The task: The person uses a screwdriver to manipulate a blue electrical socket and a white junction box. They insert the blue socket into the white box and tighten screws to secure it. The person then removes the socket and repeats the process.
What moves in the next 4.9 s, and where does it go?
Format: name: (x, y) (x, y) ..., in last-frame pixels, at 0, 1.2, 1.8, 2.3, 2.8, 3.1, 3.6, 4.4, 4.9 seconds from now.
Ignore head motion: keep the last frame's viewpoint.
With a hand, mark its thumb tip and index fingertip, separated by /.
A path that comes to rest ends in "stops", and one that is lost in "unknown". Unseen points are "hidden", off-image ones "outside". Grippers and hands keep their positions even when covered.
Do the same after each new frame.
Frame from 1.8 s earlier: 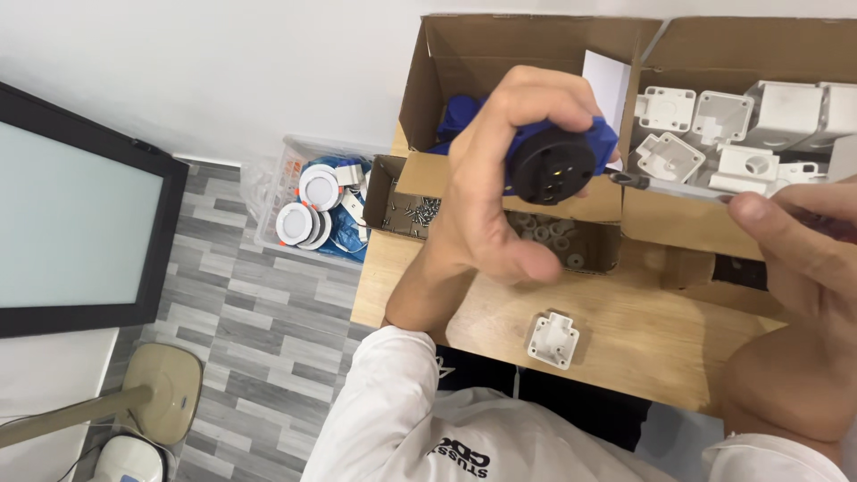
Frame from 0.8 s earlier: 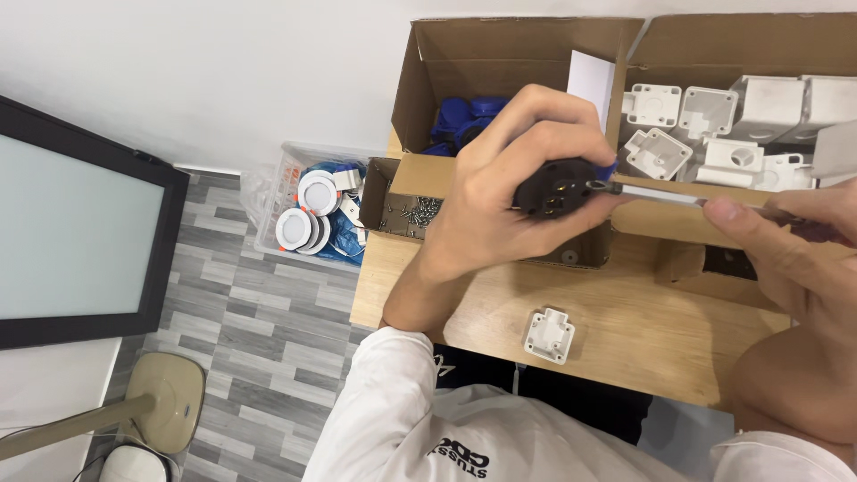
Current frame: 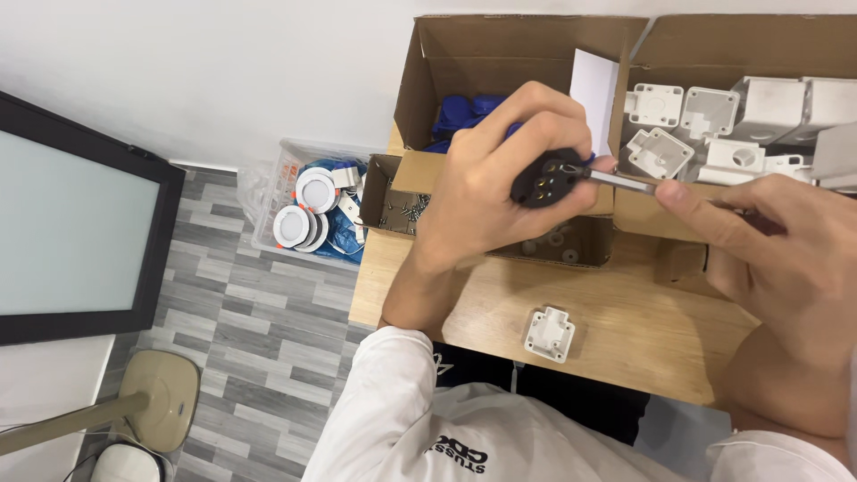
blue and black electrical socket: (548, 174) (530, 181) (548, 183) (546, 185) (535, 175) (527, 180) (546, 183) (558, 143) (512, 117)
orange-handled screwdriver: (676, 194) (677, 213) (678, 207) (644, 206) (711, 217) (722, 232) (679, 223) (649, 182) (661, 170)
left hand: (602, 169)/(580, 151) (607, 167)/(570, 156) (605, 181)/(581, 162) (601, 182)/(586, 152) (612, 159)/(574, 146) (608, 157)/(563, 149) (623, 164)/(585, 152) (619, 120)/(580, 124) (578, 98)/(544, 77)
right hand: (759, 204)/(668, 189) (735, 207)/(675, 211) (753, 197)/(679, 207) (731, 205)/(655, 193) (740, 348)/(730, 202) (762, 296)/(744, 212) (745, 222)/(687, 205) (721, 168)/(656, 166) (713, 154)/(664, 153)

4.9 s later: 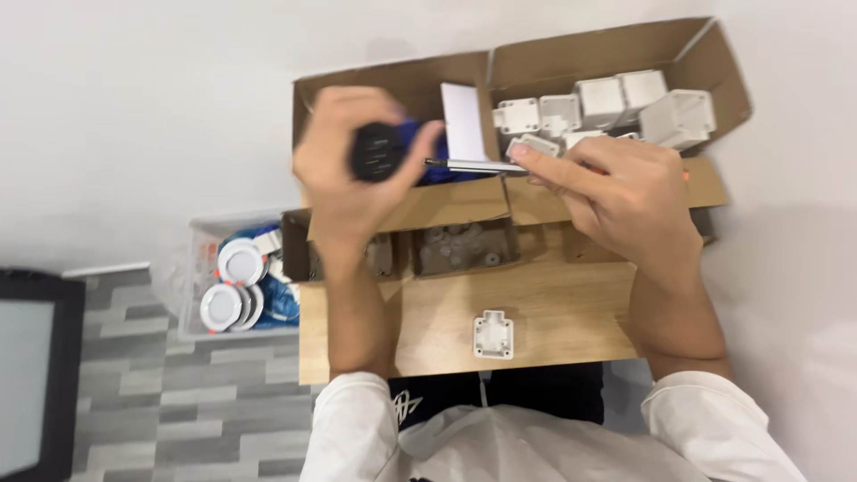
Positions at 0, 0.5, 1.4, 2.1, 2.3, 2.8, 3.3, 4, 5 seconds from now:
blue and black electrical socket: (383, 151) (289, 141) (383, 138) (497, 131) (502, 140) (504, 152) (499, 161) (497, 159) (499, 153)
orange-handled screwdriver: (522, 169) (605, 100) (609, 119) (563, 102) (567, 101) (572, 96) (576, 98) (586, 120) (562, 137)
left hand: (433, 125)/(397, 113) (334, 146)/(284, 105) (352, 145)/(385, 101) (468, 111)/(517, 83) (472, 116)/(525, 95) (481, 112)/(537, 127) (483, 110)/(527, 150) (473, 115)/(535, 135) (472, 133)/(515, 110)
right hand: (556, 147)/(518, 155) (609, 94)/(608, 85) (622, 93)/(604, 91) (486, 177)/(532, 98) (499, 162)/(534, 100) (558, 183)/(540, 114) (595, 84)/(568, 128) (554, 184)/(548, 131) (500, 181)/(531, 142)

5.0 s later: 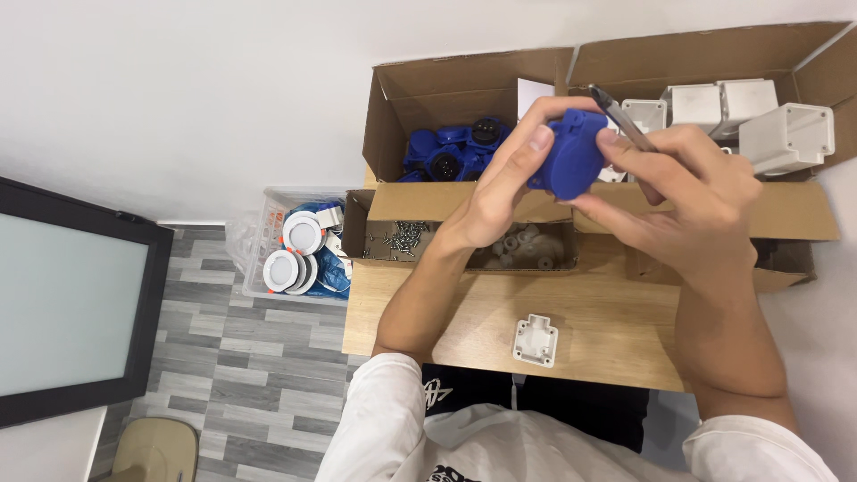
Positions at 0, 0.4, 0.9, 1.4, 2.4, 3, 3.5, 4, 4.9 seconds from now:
blue and black electrical socket: (570, 155) (567, 149) (569, 139) (579, 170) (603, 149) (602, 149) (601, 151) (604, 158) (602, 147)
orange-handled screwdriver: (643, 145) (647, 139) (676, 126) (657, 128) (723, 122) (717, 124) (729, 134) (707, 120) (737, 127)
left hand: (546, 133)/(595, 112) (546, 137)/(592, 104) (568, 164)/(590, 98) (598, 191)/(595, 135) (613, 213)/(591, 100) (582, 186)/(587, 125) (597, 200)/(591, 99) (572, 184)/(591, 126) (606, 221)/(582, 101)
right hand: (567, 185)/(608, 147) (565, 191)/(604, 141) (609, 175)/(627, 133) (616, 173)/(621, 145) (633, 171)/(660, 131) (666, 184)/(660, 119) (616, 172)/(659, 155) (622, 169)/(651, 122) (636, 159)/(657, 138)

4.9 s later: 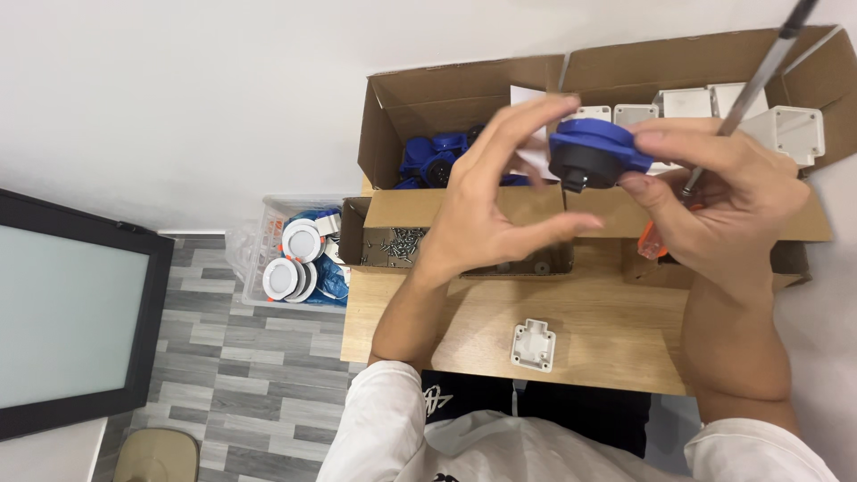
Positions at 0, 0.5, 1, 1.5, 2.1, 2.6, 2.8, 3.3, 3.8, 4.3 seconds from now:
blue and black electrical socket: (593, 153) (595, 157) (583, 156) (588, 159) (593, 155) (579, 145) (584, 147) (516, 144) (454, 98) (480, 128)
orange-handled screwdriver: (724, 131) (704, 127) (724, 135) (726, 135) (716, 133) (689, 131) (715, 123) (697, 126) (680, 128) (692, 127)
left hand: (598, 226)/(571, 108) (578, 189)/(585, 140) (574, 190)/(578, 134) (573, 197)/(575, 121) (592, 220)/(573, 111) (549, 170)/(573, 153) (580, 201)/(568, 108) (526, 174)/(527, 104) (464, 123)/(440, 88) (441, 90)/(423, 88)
right hand: (627, 164)/(647, 143) (621, 162)/(636, 111) (635, 184)/(649, 109) (614, 170)/(632, 143) (603, 175)/(623, 136) (616, 170)/(621, 112) (605, 165)/(632, 122) (603, 162)/(613, 114) (593, 172)/(597, 143) (604, 170)/(610, 149)

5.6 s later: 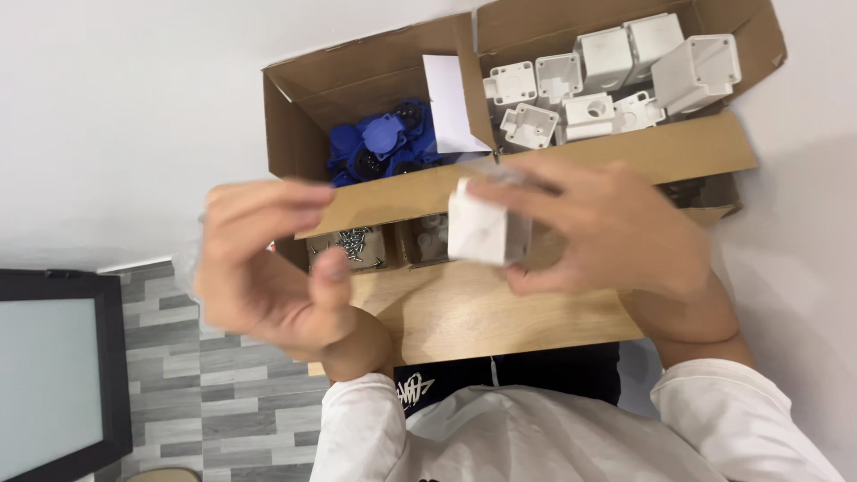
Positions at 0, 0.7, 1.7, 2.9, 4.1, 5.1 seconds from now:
orange-handled screwdriver: hidden (637, 142) (631, 136) (614, 129) (650, 160) (647, 184)
white junction box: (487, 221) (496, 173) (486, 187) (469, 167) (527, 223) (522, 222)
left hand: (331, 246)/(312, 220) (496, 227)/(457, 107) (456, 222)/(466, 127) (464, 205)/(433, 123) (484, 251)/(480, 214) (478, 220)/(488, 214)
right hand: (496, 270)/(467, 193) (502, 215)/(542, 128) (507, 235)/(532, 140) (527, 224)/(531, 134) (519, 266)/(558, 153) (511, 256)/(547, 180)

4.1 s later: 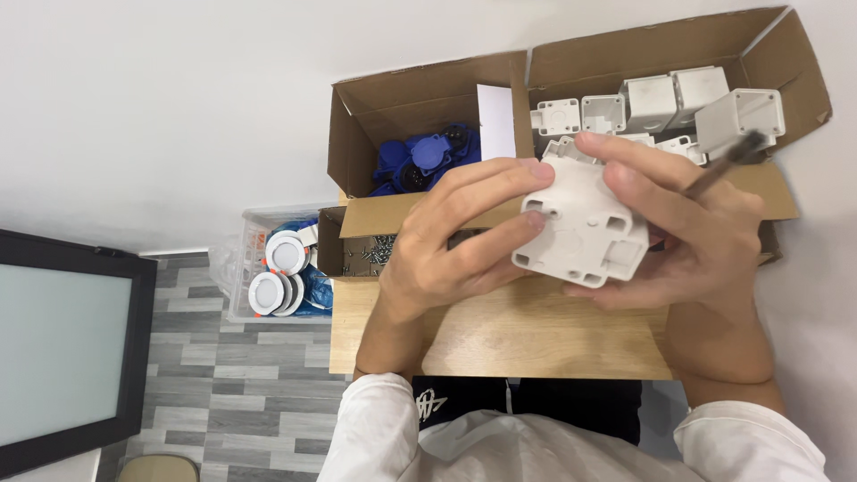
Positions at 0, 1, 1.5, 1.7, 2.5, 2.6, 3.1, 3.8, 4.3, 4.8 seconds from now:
orange-handled screwdriver: (696, 187) (691, 209) (695, 219) (696, 224) (693, 225) (695, 226) (692, 227) (687, 221) (688, 219) (687, 211)
left hand: (535, 252)/(537, 217) (531, 224)/(542, 219) (540, 227)/(540, 229) (538, 229)/(541, 229) (540, 231)/(541, 225) (538, 227)/(543, 227) (539, 218)/(546, 225) (532, 217)/(539, 226) (535, 217)/(539, 223) (542, 229)/(544, 229)
right hand: (560, 277)/(609, 174) (553, 266)/(597, 197) (555, 270)/(591, 204) (558, 276)/(594, 208) (557, 269)/(591, 209) (558, 271)/(590, 210) (562, 267)/(591, 215) (555, 262)/(585, 208) (552, 261)/(588, 205) (559, 276)/(592, 202)

